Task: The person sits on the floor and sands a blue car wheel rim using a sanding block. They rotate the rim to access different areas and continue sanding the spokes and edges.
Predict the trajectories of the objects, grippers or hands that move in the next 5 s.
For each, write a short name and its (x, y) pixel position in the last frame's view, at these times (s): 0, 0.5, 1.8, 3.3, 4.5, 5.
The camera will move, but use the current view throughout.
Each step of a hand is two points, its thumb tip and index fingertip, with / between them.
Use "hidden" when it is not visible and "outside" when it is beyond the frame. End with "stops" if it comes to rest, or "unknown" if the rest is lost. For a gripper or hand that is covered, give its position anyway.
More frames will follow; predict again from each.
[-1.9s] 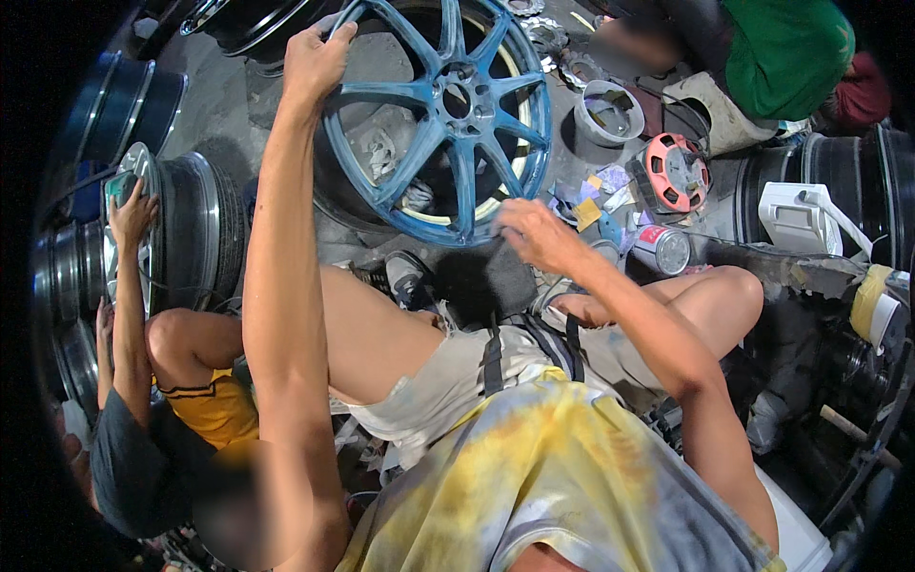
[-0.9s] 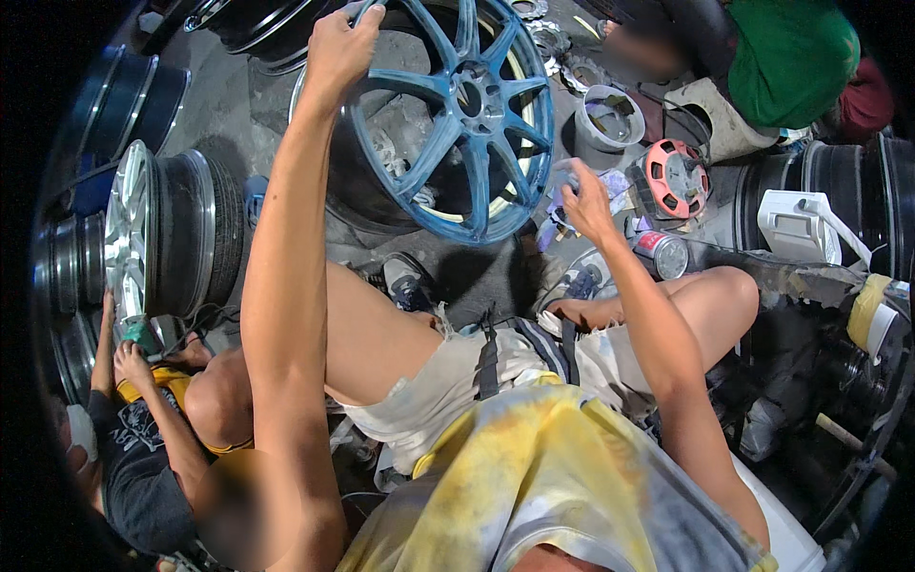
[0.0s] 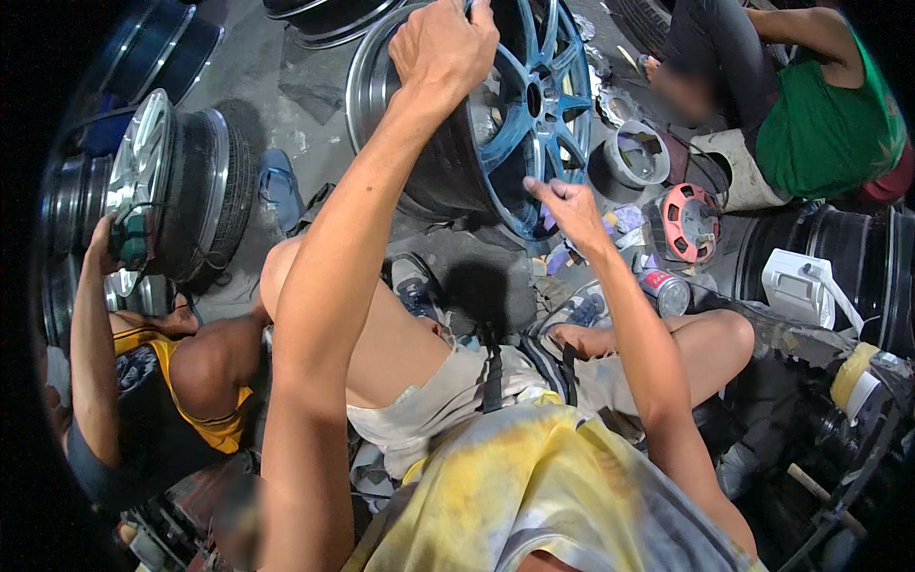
purple sanding pad: (549, 209) (550, 204) (567, 246) (508, 223) stops
left hand: outside/(460, 22) (474, 5)/(455, 32) (434, 3)/(428, 12) (471, 10)/(468, 15) (485, 8)/(477, 15) (500, 5)/(492, 8)
right hand: (531, 183)/(546, 212) (522, 188)/(553, 212) (563, 272)/(563, 265) (528, 240)/(526, 235) (530, 247)/(529, 241) (532, 247)/(531, 241)

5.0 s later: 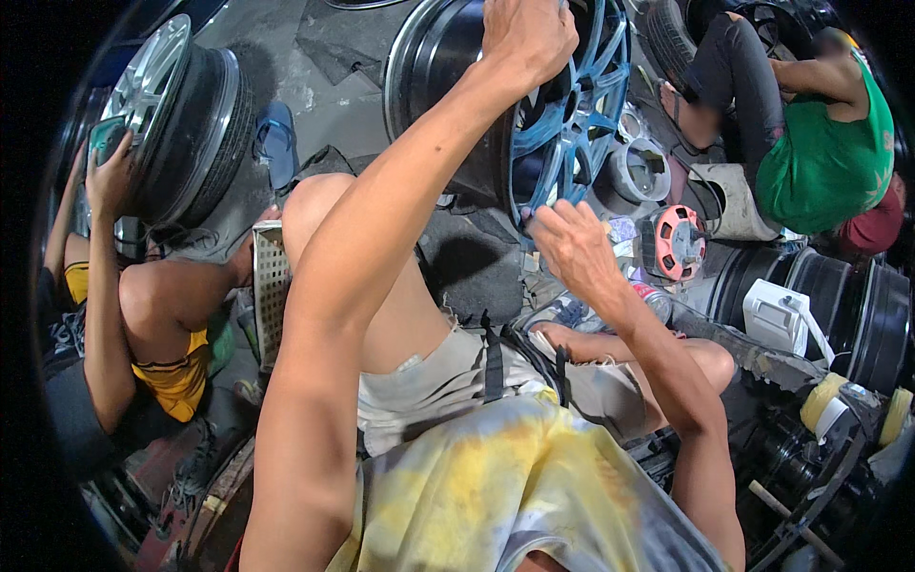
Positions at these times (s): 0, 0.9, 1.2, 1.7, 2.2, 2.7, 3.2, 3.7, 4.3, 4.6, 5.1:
purple sanding pad: (526, 217) (544, 188) (544, 171) (555, 153) (534, 221) (523, 233) (527, 208) (529, 208) (538, 223) (568, 253) (574, 242)
left hand: (564, 3)/(552, 4) (560, 1)/(549, 7) (553, 0)/(545, 2) outside outside outside outside outside outside outside outside
right hand: (541, 241)/(541, 235) (552, 193)/(547, 183) (550, 183)/(547, 169) (556, 180)/(552, 167) (549, 222)/(543, 204) (526, 234)/(528, 211) (528, 216)/(525, 208) (533, 209)/(533, 212) (535, 223)/(533, 218) (553, 257)/(557, 244) (576, 237)/(571, 232)

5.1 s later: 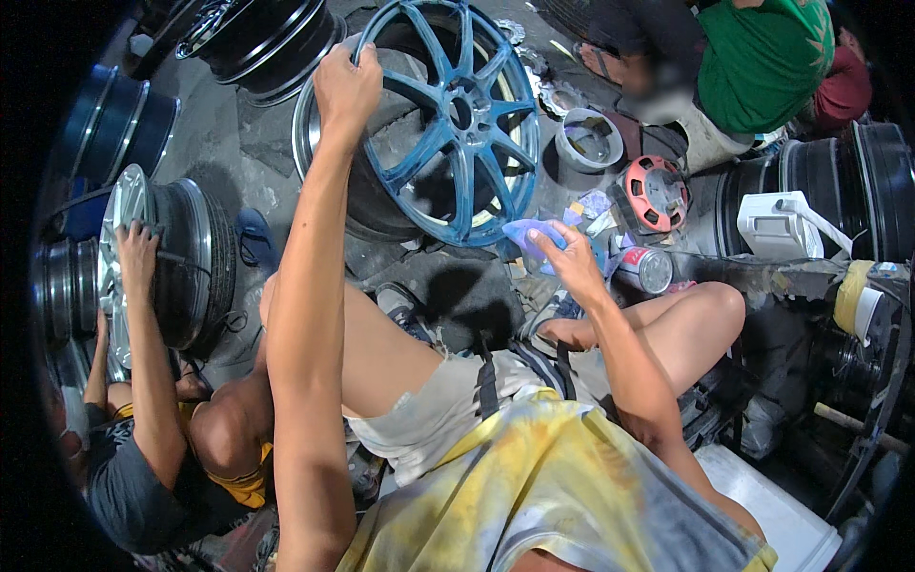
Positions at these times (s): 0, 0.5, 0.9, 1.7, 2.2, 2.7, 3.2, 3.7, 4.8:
purple sanding pad: (533, 239) (504, 219) (495, 224) (506, 205) (504, 218) (503, 185) (491, 232) (492, 192) (498, 192)
left hand: (372, 41)/(365, 48) (391, 41)/(387, 39) (392, 40)/(389, 32) (396, 40)/(394, 39) (389, 39)/(389, 33) (400, 38)/(394, 37) (386, 39)/(383, 38) (396, 40)/(392, 33) (401, 39)/(395, 29)
right hand: (532, 234)/(529, 231) (499, 220)/(508, 221) (487, 215)/(492, 215) (487, 194)/(505, 208) (486, 197)/(501, 208) (486, 186)/(500, 196) (481, 210)/(496, 220) (479, 193)/(496, 201) (479, 197)/(499, 202)

